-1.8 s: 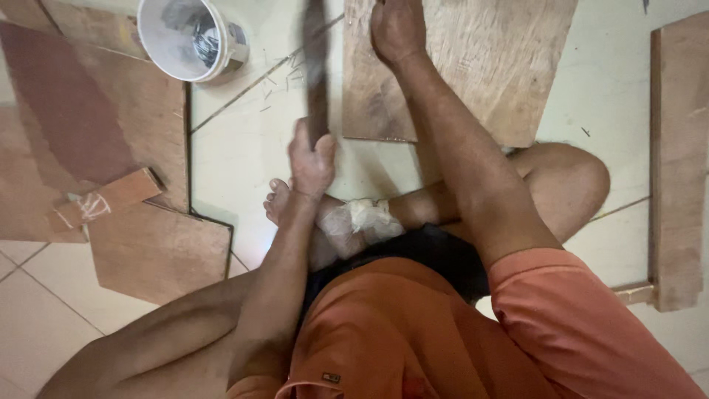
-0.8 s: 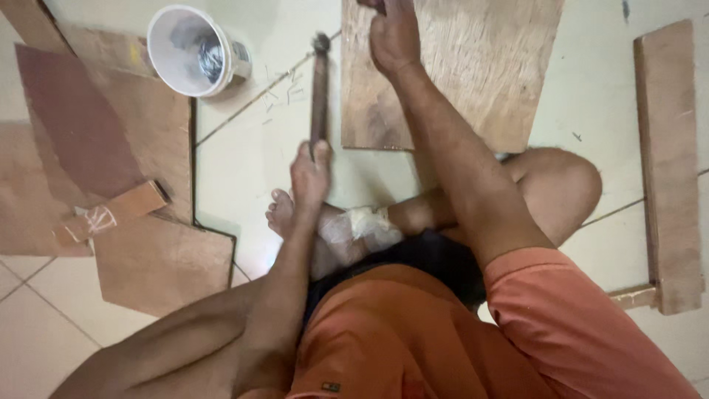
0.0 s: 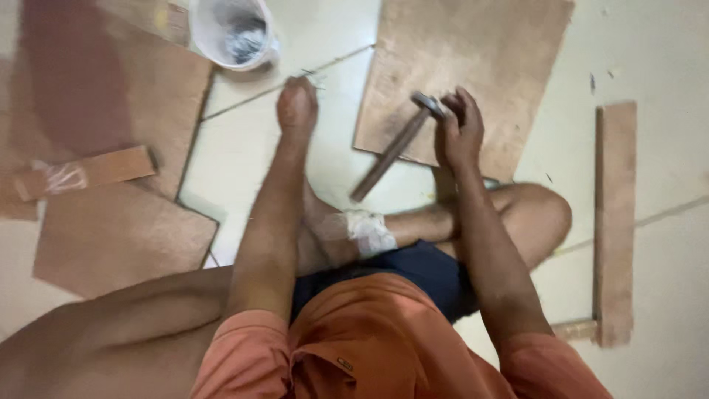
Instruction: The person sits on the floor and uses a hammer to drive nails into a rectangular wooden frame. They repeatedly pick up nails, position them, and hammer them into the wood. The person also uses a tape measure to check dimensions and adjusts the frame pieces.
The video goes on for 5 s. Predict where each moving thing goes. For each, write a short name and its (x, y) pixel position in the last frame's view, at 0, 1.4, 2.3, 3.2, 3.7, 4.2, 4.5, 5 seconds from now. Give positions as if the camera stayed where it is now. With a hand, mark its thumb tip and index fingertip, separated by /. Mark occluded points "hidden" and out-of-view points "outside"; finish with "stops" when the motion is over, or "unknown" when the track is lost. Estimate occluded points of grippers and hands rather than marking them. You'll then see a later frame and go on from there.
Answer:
hammer with dark handle: (397, 144) (397, 144) (397, 144) (334, 111) (346, 85) stops
left hand: (314, 73)/(311, 78) (325, 97)/(325, 100) (386, 163)/(385, 153) (352, 133)/(336, 117) (364, 90)/(349, 72) (363, 92)/(350, 81) (364, 90)/(354, 76) (368, 92)/(354, 69)
right hand: (452, 114)/(459, 87) (450, 110)/(457, 89) (398, 165)/(401, 153) (407, 107)/(414, 87) (370, 73)/(372, 74) unknown

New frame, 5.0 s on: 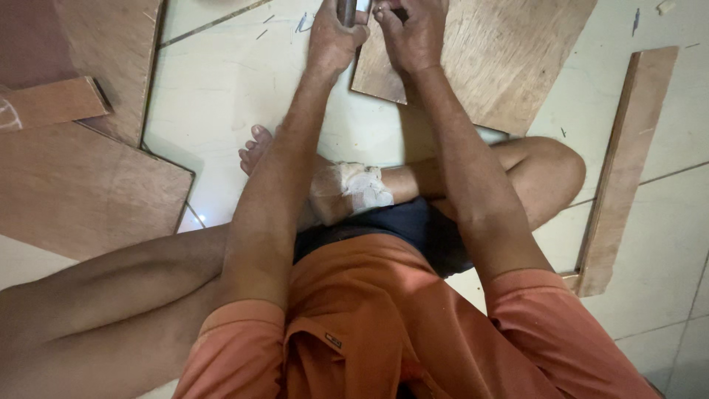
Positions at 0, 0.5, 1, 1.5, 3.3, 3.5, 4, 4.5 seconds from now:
hammer with dark handle: (347, 11) (354, 35) (374, 66) (376, 56) (365, 52) (382, 70) (378, 46) (345, 82)
square plywood-topped wooden frame: (476, 40) (476, 40) (476, 40) (476, 40) (476, 40) (476, 40) (476, 40) (492, 22)
left hand: (373, 24)/outside (357, 87)/(348, 68) (357, 116)/(352, 113) (355, 119)/(348, 107) (344, 123)/(331, 106) (355, 107)/(338, 104) (347, 106)/(336, 101) (326, 117)/(308, 120)
right hand: (379, 11)/(386, 9) (380, 15)/outside (384, 18)/outside (392, 19)/outside (419, 18)/outside (419, 17)/outside (420, 27)/outside (420, 5)/outside

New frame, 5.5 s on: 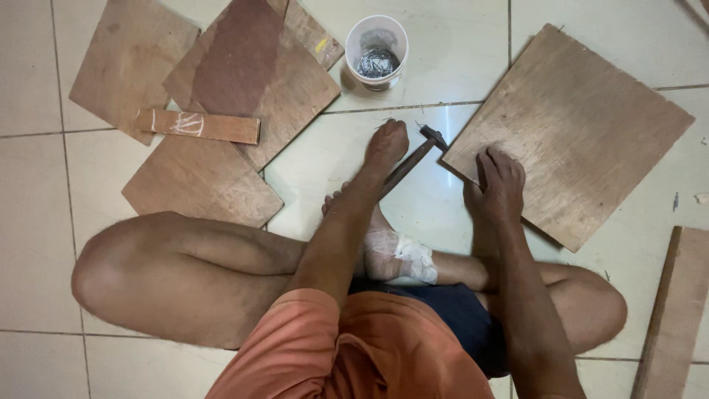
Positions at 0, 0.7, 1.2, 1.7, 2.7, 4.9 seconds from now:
left hand: (399, 130)/(402, 130) (402, 134)/(400, 131) (403, 131)/(400, 130) (440, 181)/(441, 177) (448, 160)/(450, 147) unknown
right hand: (472, 181)/(481, 154) (477, 175)/(487, 151) (479, 177)/(489, 152) (456, 200)/(466, 185) (474, 184)/(476, 176) unknown

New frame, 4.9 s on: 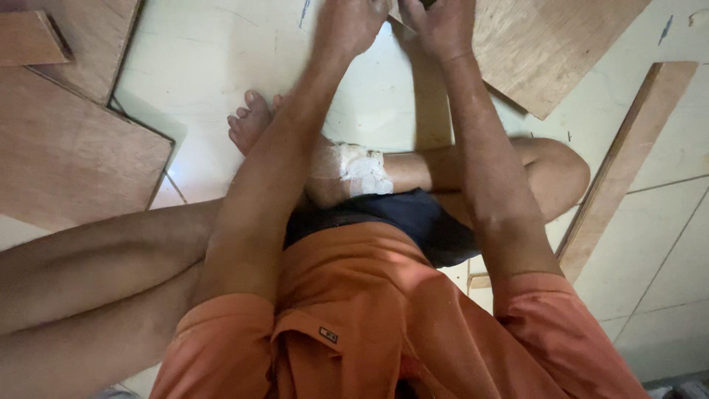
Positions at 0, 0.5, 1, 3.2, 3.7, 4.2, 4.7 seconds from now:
hammer with dark handle: hidden (349, 48) (412, 75) (398, 58) (388, 31) (373, 40) (379, 56)

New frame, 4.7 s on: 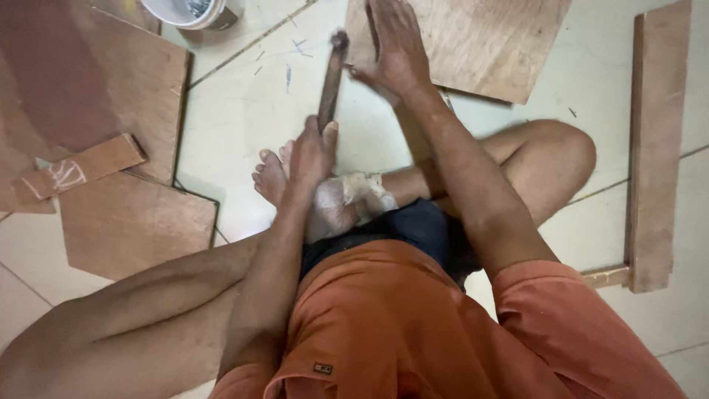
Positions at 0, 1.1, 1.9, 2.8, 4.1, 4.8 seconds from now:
hammer with dark handle: (330, 89) (236, 94) (239, 115) stops
square plywood-topped wooden frame: (460, 29) outside (455, 38) stops
left hand: (332, 124)/(316, 115) (253, 120)/(233, 106) (293, 76)/(294, 69) (321, 96)/(321, 99) (379, 130)/(378, 137) (377, 106)/(375, 104)
right hand: (352, 71)/outside (435, 89)/(434, 43) (422, 77)/(435, 25) (407, 87)/(408, 72) (386, 144)/(380, 129) (396, 112)/(394, 107)

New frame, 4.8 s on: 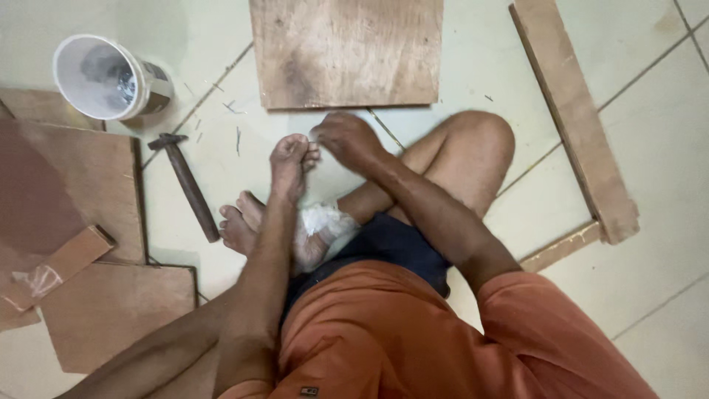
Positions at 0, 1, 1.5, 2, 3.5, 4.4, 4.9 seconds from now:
square plywood-topped wooden frame: (347, 39) (335, 8) outside (338, 1) (350, 54) (361, 65) (361, 65)
left hand: (306, 138)/(305, 137) (318, 92)/(323, 106) (316, 87)/(321, 102) (302, 75)/(306, 80) (293, 108)/(286, 98) (291, 108)/(285, 103) (292, 107)/(290, 110)
right hand: (318, 138)/(315, 134) (389, 85)/(387, 79) outside outside (322, 60)/(314, 56) (283, 90)/(289, 87) unknown

